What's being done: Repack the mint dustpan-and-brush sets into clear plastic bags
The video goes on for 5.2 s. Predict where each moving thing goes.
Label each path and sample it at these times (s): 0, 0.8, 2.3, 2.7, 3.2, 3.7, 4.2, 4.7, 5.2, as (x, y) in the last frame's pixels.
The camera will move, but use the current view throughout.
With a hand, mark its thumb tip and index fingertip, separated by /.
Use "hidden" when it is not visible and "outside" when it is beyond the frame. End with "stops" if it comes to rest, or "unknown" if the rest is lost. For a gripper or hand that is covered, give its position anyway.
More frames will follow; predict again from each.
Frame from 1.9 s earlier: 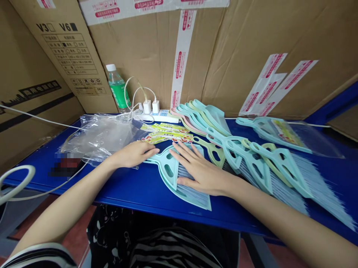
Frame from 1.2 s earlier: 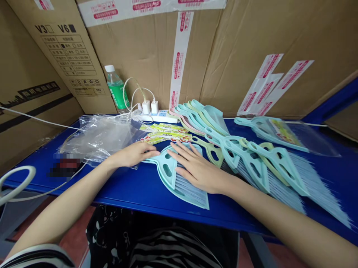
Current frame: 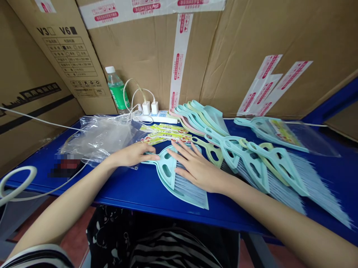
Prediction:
yellow-green label card: hidden hidden (172, 133) (173, 135) (175, 144) (178, 176) (179, 180) (181, 177) (184, 177)
left hand: (161, 159)/(147, 161) (159, 161)/(146, 162) (167, 142)/(173, 142) (165, 138)/(168, 142) (167, 139)/(169, 147) (178, 157)/(185, 162) (173, 163)/(185, 171) (182, 179)/(185, 170) (184, 177)/(184, 171)
right hand: (171, 170)/(163, 152) (171, 171)/(163, 153) (176, 169)/(170, 154) (176, 169)/(170, 153) (189, 154)/(175, 152) (186, 152)/(177, 149) (185, 156)/(182, 155) (189, 155)/(182, 155) (194, 154)/(184, 155)

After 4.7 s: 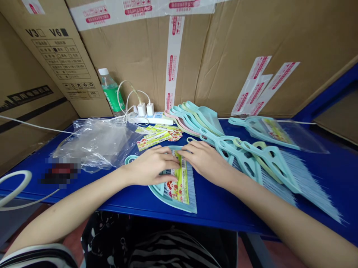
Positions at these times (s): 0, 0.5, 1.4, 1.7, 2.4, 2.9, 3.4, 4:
mint hand brush: (228, 149) (228, 149) (227, 157) (227, 158) (226, 156) (226, 155) (225, 154) (224, 150)
mint hand brush: (250, 165) (250, 165) (251, 178) (252, 178) (250, 174) (248, 170) (245, 165) (244, 159)
left hand: (178, 181)/(181, 172) (180, 179)/(180, 172) (180, 178)/(180, 172) (180, 178)/(179, 173) (178, 170)/(180, 165) (155, 146)/(151, 150) (153, 148)/(151, 154) (157, 149)/(154, 154)
right hand: (185, 157)/(178, 157) (190, 155)/(180, 157) (209, 140)/(213, 138) (210, 139)/(210, 140) (211, 138)/(211, 131) (212, 134)/(208, 131) (218, 137)/(213, 134) (179, 168)/(174, 157)

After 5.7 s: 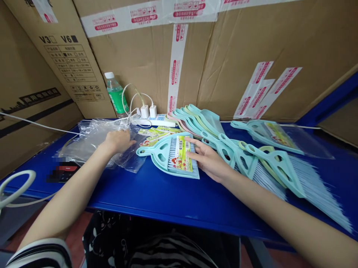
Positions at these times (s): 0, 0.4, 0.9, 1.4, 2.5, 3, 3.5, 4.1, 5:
mint dustpan-and-brush set: (171, 154) (173, 154) (176, 154) (174, 154) (171, 154) (170, 155) (169, 155) (162, 154) (161, 155)
yellow-green label card: (183, 154) (184, 154) (188, 152) (186, 154) (184, 154) (182, 157) (180, 156) (171, 154) (170, 156)
clear plastic bag: hidden (120, 151) (126, 155) (135, 157) (142, 157) (150, 157) (152, 157) (157, 157) (159, 159)
right hand: (183, 152)/(180, 137) (186, 151)/(184, 136) (190, 152)/(187, 132) (188, 155)/(183, 136) (184, 153)/(180, 136) (183, 155)/(180, 139) (182, 150)/(179, 139) (181, 155)/(180, 139) (184, 164)/(180, 162)

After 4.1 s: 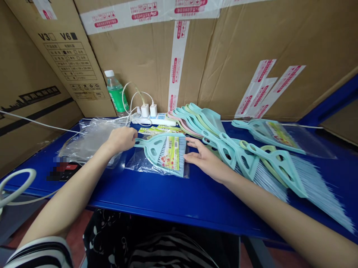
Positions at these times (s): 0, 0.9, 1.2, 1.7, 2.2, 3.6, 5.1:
mint dustpan-and-brush set: (163, 153) (162, 154) (160, 154) (158, 155) (159, 155) (159, 156) (161, 171)
yellow-green label card: (172, 153) (170, 155) (167, 155) (166, 156) (166, 156) (166, 158) (167, 174)
clear plastic bag: (158, 156) (160, 158) (160, 159) (161, 160) (161, 161) (161, 162) (167, 181)
left hand: (129, 139)/(134, 141) (129, 138)/(137, 139) (126, 138)/(137, 140) (132, 137)/(140, 138) (136, 141)/(142, 144) (144, 141)/(147, 145) (142, 138)/(140, 141)
right hand: (182, 154)/(181, 138) (184, 163)/(181, 161) (182, 165)/(178, 159) (184, 161)/(177, 155) (181, 162)/(174, 151) (179, 162)/(173, 155) (200, 162)/(181, 155)

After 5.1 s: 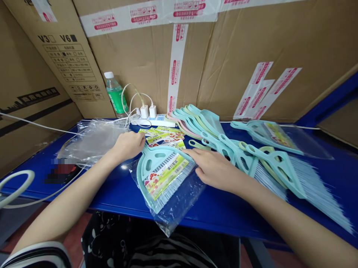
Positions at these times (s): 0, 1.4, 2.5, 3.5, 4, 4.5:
mint dustpan-and-brush set: (161, 172) (161, 172) (159, 172) (168, 161) stops
yellow-green label card: (166, 176) (167, 176) (163, 178) (172, 168) stops
clear plastic bag: (167, 182) (167, 183) (165, 185) (174, 176) stops
left hand: (142, 139)/(140, 143) (139, 141)/(145, 143) (144, 139)/(148, 139) (158, 147)/(163, 144) (159, 149)/(161, 151) (164, 170)/(159, 172)
right hand: (199, 164)/(180, 156) (192, 152)/(179, 151) (183, 158)/(173, 148) (197, 157)/(184, 148) stops

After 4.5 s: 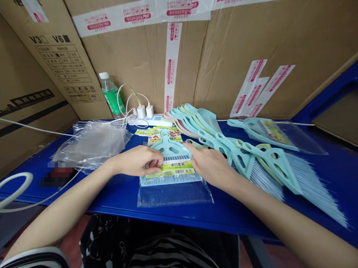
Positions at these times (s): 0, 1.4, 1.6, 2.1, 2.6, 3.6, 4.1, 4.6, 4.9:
left hand: (161, 171)/(156, 172) (163, 186)/(160, 183) (159, 179)/(159, 183) (145, 184)/(155, 186) (144, 184)/(153, 186) (144, 187)/(150, 191) (151, 189)/(150, 190) (152, 184)/(149, 186) (150, 177)/(150, 180)
right hand: (194, 157)/(183, 145) (187, 176)/(190, 183) (186, 176)/(191, 181) (197, 180)/(186, 182) (195, 179)/(186, 183) (202, 183)/(188, 185) (201, 186)/(188, 189) (189, 181)/(188, 185) (187, 176)/(182, 179)

